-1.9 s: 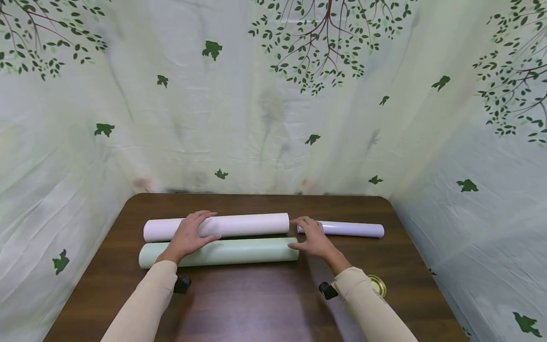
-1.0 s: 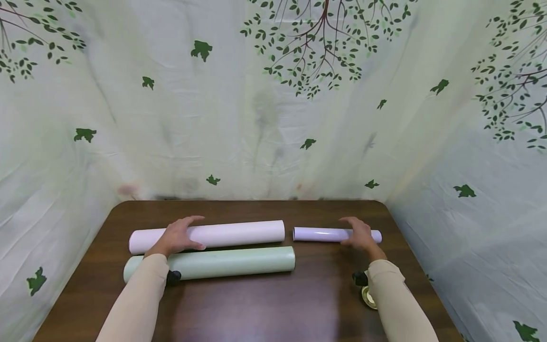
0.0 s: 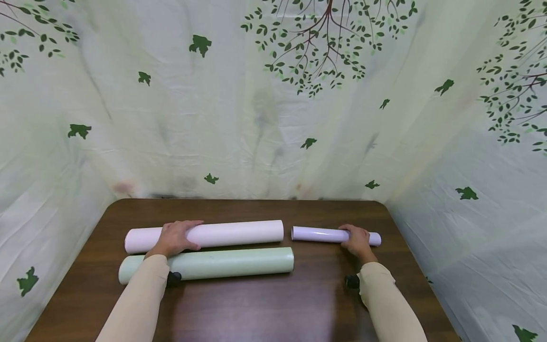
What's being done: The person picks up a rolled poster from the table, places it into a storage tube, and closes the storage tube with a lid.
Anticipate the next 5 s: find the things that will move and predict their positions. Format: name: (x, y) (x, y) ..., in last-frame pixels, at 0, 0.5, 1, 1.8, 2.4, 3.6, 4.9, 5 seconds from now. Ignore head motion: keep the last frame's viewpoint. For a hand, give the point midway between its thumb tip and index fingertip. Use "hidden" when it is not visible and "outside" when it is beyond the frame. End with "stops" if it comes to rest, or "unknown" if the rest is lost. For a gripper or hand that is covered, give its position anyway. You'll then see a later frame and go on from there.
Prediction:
pale pink storage tube: (205, 236) (205, 236) (205, 236) (203, 236) (199, 231) (192, 241) (196, 245) (196, 245)
rolled lavender poster: (336, 236) (336, 235) (338, 236) (349, 230) (354, 231) (352, 234) (346, 243) (345, 243)
left hand: (195, 234) (194, 235) (195, 236) (194, 236) (187, 232) (178, 241) (181, 246) (181, 246)
right hand: (334, 237) (333, 236) (335, 236) (346, 231) (350, 231) (350, 235) (344, 243) (344, 243)

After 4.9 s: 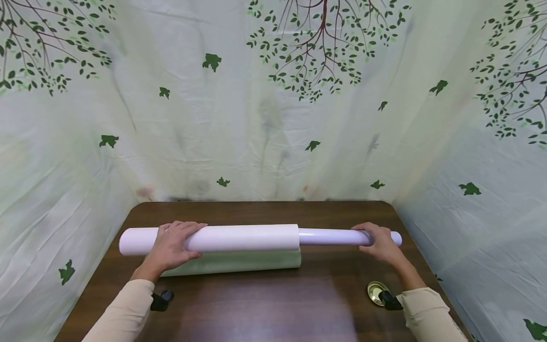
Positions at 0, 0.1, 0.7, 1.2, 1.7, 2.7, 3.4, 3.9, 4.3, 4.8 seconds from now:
rolled lavender poster: (349, 237) (347, 237) (343, 238) (339, 240) (335, 240) (321, 239) (311, 238) stops
right hand: (348, 239) (347, 238) (342, 239) (338, 241) (335, 241) (320, 239) (312, 239) (305, 238) (300, 238) (297, 238)

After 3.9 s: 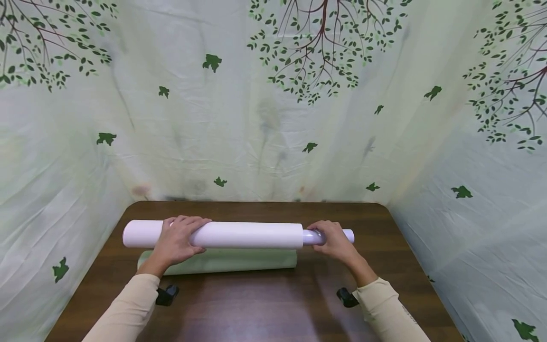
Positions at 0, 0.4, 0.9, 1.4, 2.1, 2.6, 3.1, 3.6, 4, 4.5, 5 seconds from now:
right hand: (302, 238) (297, 238) (294, 237) (294, 238) (314, 234) (327, 235) (334, 237) (332, 237) (328, 237) (315, 236) (309, 235)

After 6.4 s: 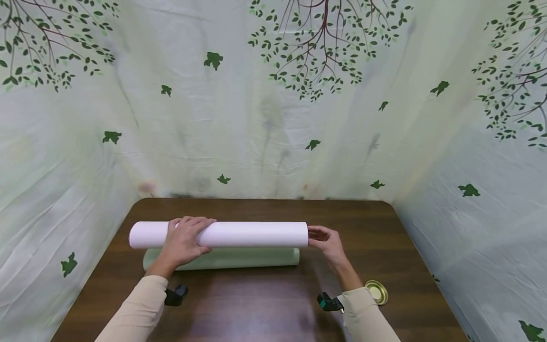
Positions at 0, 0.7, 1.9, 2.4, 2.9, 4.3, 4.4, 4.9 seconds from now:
round gold lid: (376, 293) (376, 293) (376, 293) (373, 291) (376, 291) (363, 276) (361, 274) (349, 269)
right hand: (298, 234) (319, 236) (359, 278) (362, 295) (365, 296) (351, 274) (349, 273) (337, 267)

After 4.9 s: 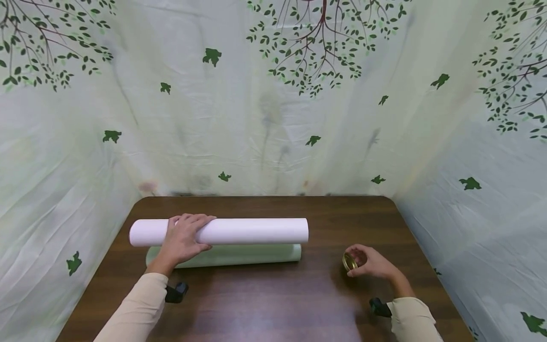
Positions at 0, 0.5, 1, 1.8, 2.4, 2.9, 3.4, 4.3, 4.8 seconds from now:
round gold lid: (350, 263) (337, 252) (328, 244) (320, 232) (315, 229) (312, 229) (312, 231) (311, 232) (312, 236)
right hand: (339, 263) (328, 253) (319, 245) (310, 231) (306, 228) (303, 228) (302, 231) (302, 231) (303, 236)

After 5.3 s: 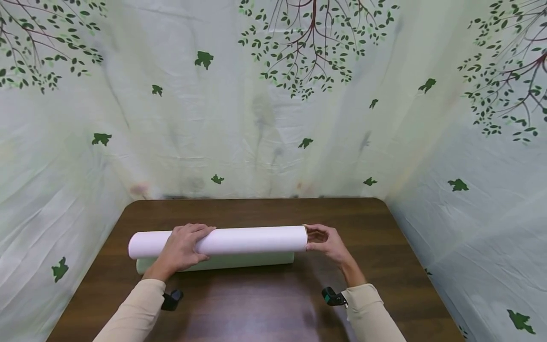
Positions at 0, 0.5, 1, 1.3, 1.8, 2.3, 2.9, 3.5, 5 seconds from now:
pale pink storage tube: (217, 241) (218, 242) (218, 243) (216, 243) (220, 240) (220, 242) (214, 255) (210, 267) (216, 281)
left hand: (205, 243) (204, 243) (203, 244) (204, 243) (205, 242) (206, 243) (203, 253) (201, 267) (206, 282)
right hand: (296, 237) (298, 239) (298, 241) (297, 240) (299, 238) (296, 239) (277, 251) (272, 263) (274, 276)

